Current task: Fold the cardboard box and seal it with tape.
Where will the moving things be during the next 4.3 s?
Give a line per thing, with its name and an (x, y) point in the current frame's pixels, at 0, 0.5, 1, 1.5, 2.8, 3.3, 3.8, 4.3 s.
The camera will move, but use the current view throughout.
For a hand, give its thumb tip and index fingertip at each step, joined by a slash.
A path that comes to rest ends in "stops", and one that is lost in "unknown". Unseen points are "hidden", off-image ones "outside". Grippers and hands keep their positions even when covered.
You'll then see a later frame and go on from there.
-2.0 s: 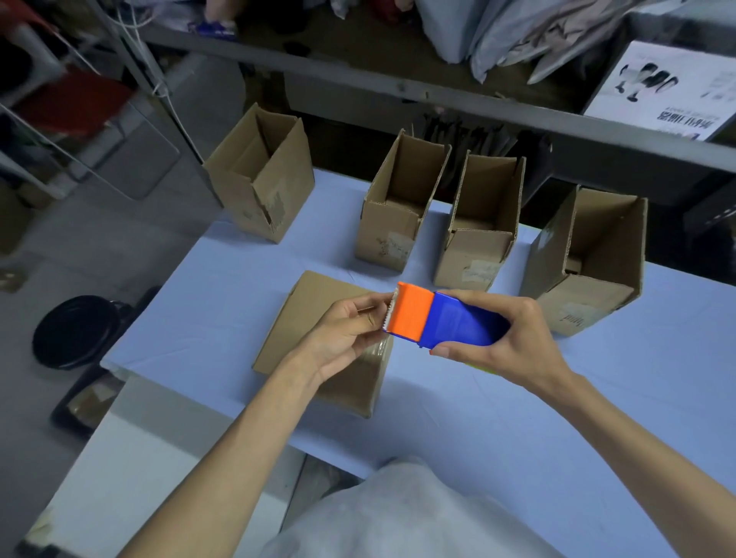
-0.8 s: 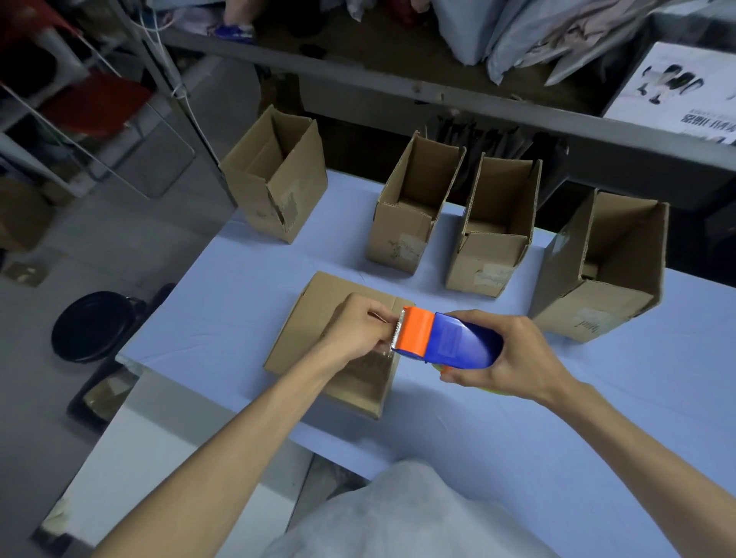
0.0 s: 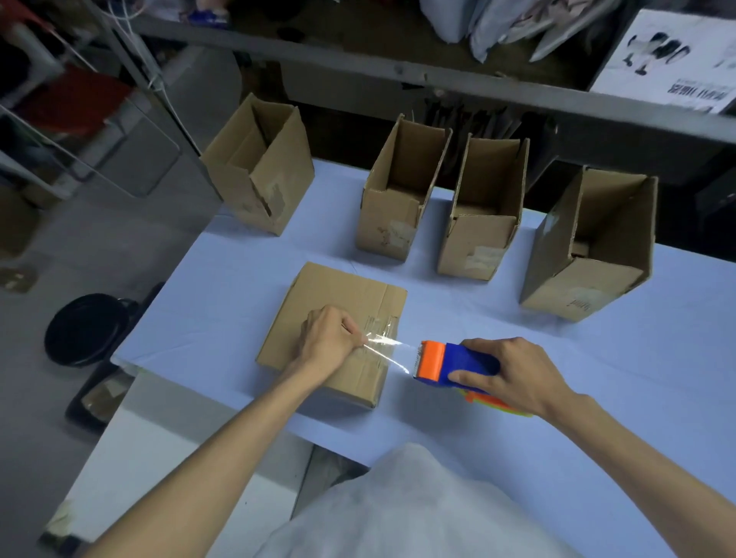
orange and blue tape dispenser: (462, 368) (459, 373) (431, 368) (486, 348) (442, 367) stops
brown cardboard box: (333, 334) (331, 335) (333, 334) (332, 337) (340, 306) (318, 317) (335, 327) (328, 323)
left hand: (364, 341)/(361, 343) (363, 341)/(353, 310) (383, 361)/(388, 335) (382, 364)/(392, 334) (370, 258)/(338, 255) (306, 300)/(300, 293) (328, 333)/(317, 316) (326, 345)/(313, 317)
right hand: (450, 372)/(461, 355) (447, 369)/(461, 358) (416, 366)/(437, 351) (427, 343)/(417, 351) (403, 318)/(409, 323) (355, 295)/(391, 289) (375, 287)/(400, 293) (349, 325)/(388, 300)

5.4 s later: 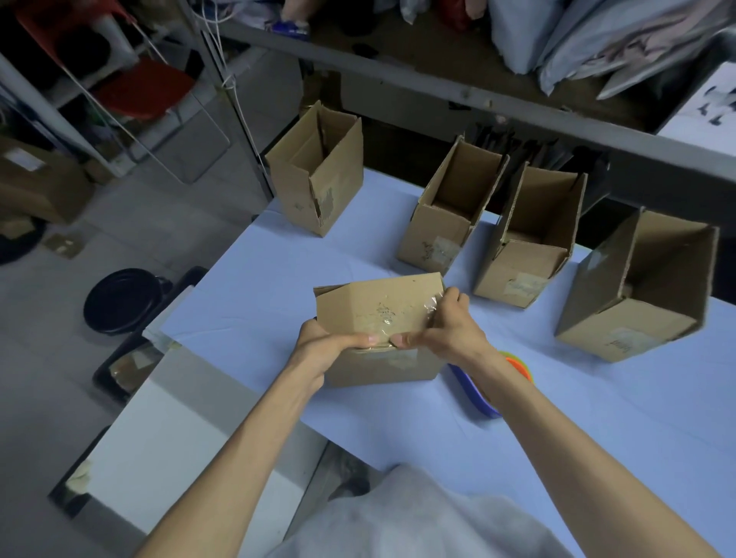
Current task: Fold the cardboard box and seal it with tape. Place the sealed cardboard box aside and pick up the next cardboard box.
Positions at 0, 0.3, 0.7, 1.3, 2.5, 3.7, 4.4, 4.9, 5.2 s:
brown cardboard box: (379, 328) (377, 340) (378, 333) (381, 335) (380, 333) (356, 243) (382, 188) (378, 181) (369, 176)
left hand: (377, 341)/(362, 327) (363, 306)/(341, 309) (372, 326)/(372, 309) (373, 309)/(364, 318) (363, 311)/(360, 316) (331, 222)/(325, 195) (350, 168)/(356, 141) (331, 147)/(328, 125) (292, 182)/(302, 179)
right hand: (390, 341)/(431, 310) (394, 311)/(413, 264) (392, 360)/(380, 309) (390, 319)/(384, 304) (405, 319)/(395, 315) (370, 239)/(387, 191) (391, 187)/(404, 143) (385, 171)/(407, 135) (365, 181)/(377, 141)

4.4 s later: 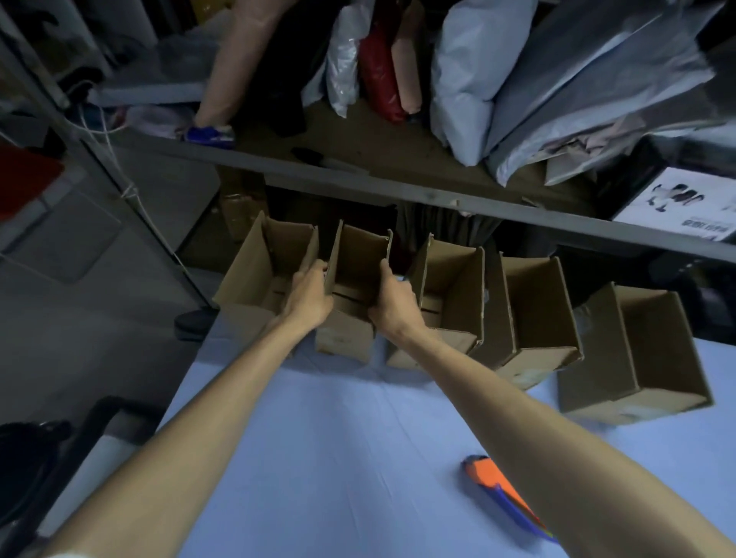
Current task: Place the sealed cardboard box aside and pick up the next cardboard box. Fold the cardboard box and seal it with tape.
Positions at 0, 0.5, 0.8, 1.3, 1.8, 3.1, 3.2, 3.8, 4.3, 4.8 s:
orange and blue tape dispenser: (504, 492) (504, 492) (504, 492) (504, 492) (504, 492) (504, 492) (504, 492) (504, 492) (506, 472) (515, 476)
brown cardboard box: (267, 276) (259, 281) (267, 284) (231, 428) (346, 488) (379, 534) (378, 535) (386, 517) (391, 516) outside
left hand: (325, 293)/(324, 259) (303, 280)/(293, 254) (258, 327)/(268, 318) (226, 408)/(241, 421) (363, 485)/(343, 419) (435, 458)/(442, 456) (435, 461)/(442, 458) (449, 465)/(459, 454) (452, 465)/(422, 419) (516, 500)/(513, 458)
right hand: (378, 308)/(381, 256) (375, 299)/(389, 254) (362, 324)/(366, 276) (286, 436)/(274, 343) (396, 461)/(394, 463) (446, 499)/(451, 513) (453, 524)/(460, 540) (455, 522)/(463, 538) (514, 522)/(539, 495) (552, 545)/(582, 543)

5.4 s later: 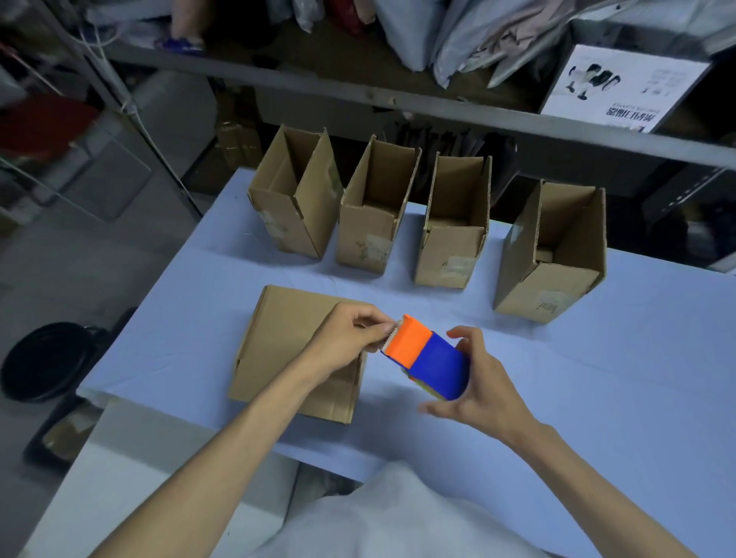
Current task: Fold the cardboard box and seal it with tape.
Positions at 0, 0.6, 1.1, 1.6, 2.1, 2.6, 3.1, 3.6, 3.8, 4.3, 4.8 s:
orange and blue tape dispenser: (428, 359) (423, 373) (447, 368) (431, 356) (416, 354) (434, 337) (464, 346) (431, 331) (433, 341) (438, 344) (426, 352)
left hand: (392, 327)/(398, 329) (365, 356)/(371, 364) (346, 339)/(343, 343) (348, 336)/(338, 334) (358, 348)/(360, 333) (364, 350)/(363, 333) (360, 347)/(367, 333) (375, 326)/(382, 307) (381, 303)/(395, 320) (382, 314)/(394, 322) (370, 330)/(382, 337)
right hand: (423, 402)/(446, 342) (417, 404)/(425, 364) (444, 394)/(450, 355) (426, 359)/(433, 339) (405, 346)/(425, 342) (380, 326)/(374, 318) (424, 333)/(420, 333) (426, 328)/(438, 314) (425, 341)/(433, 324) (430, 343)/(434, 325) (415, 387)/(428, 337)

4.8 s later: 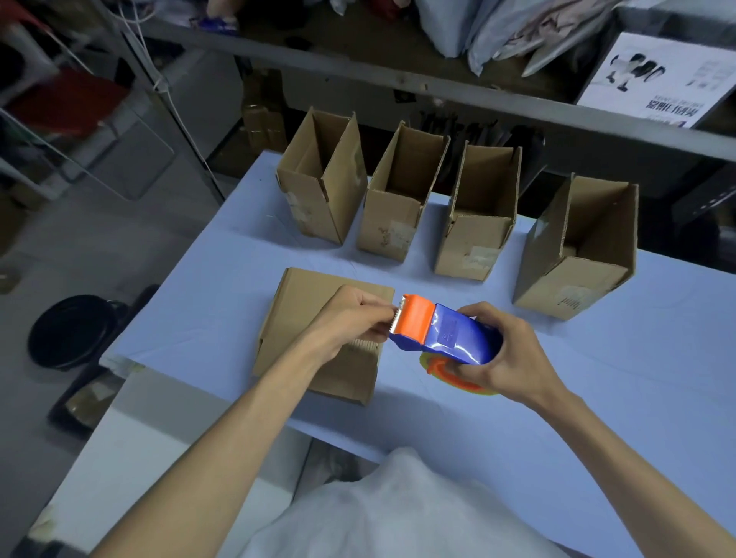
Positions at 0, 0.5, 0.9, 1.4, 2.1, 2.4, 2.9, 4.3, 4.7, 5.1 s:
orange and blue tape dispenser: (446, 338) (437, 339) (453, 350) (435, 357) (425, 351) (421, 351) (400, 349) (456, 328) (450, 333) (460, 339)
left hand: (393, 313)/(404, 320) (372, 328)/(386, 322) (343, 328)/(358, 331) (359, 341)/(359, 347) (343, 328)/(349, 304) (358, 339)/(347, 295) (364, 354)/(372, 347) (386, 313)/(382, 314) (369, 287)/(346, 279) (299, 264)/(284, 253)
right hand: (436, 369)/(452, 321) (439, 372)/(445, 323) (455, 381)/(458, 336) (433, 375)/(444, 345) (425, 369)/(438, 348) (424, 369)/(438, 352) (392, 356)/(414, 336) (473, 369)/(463, 319) (421, 356)/(439, 348) (373, 298)/(373, 305)

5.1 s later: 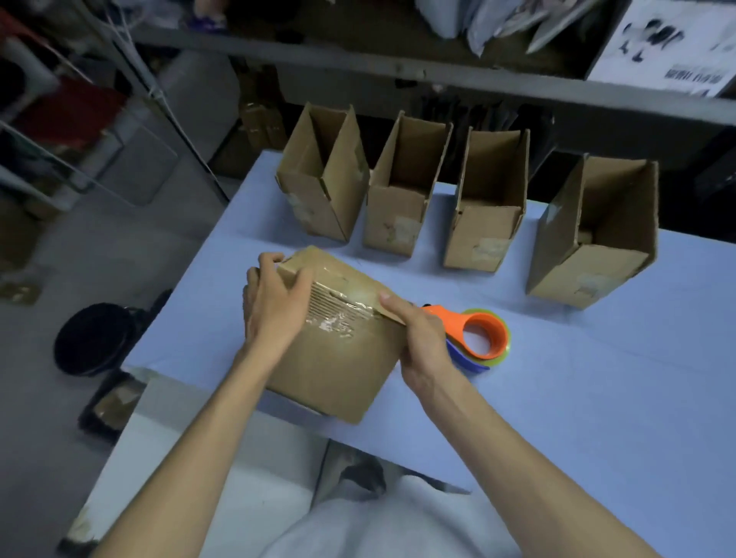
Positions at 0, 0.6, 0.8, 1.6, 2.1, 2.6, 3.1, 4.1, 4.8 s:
brown cardboard box: (333, 336) (350, 331) (354, 332) (351, 333) (351, 316) (356, 302) (354, 306) (346, 326) (324, 344)
left hand: (299, 269)/(283, 258) (340, 330)/(287, 297) (341, 331)/(289, 297) (322, 314)/(289, 311) (337, 304)/(340, 300) (338, 299)/(343, 274) (349, 292)/(346, 291) (301, 274)/(322, 253) (371, 293)/(376, 255)
right hand: (377, 298)/(378, 305) (354, 338)/(399, 275) (365, 342)/(391, 295) (348, 343)/(396, 288) (362, 276)/(370, 239) (371, 294)/(366, 275) (377, 295)/(372, 292) (391, 308)/(380, 310) (379, 303)/(371, 308)

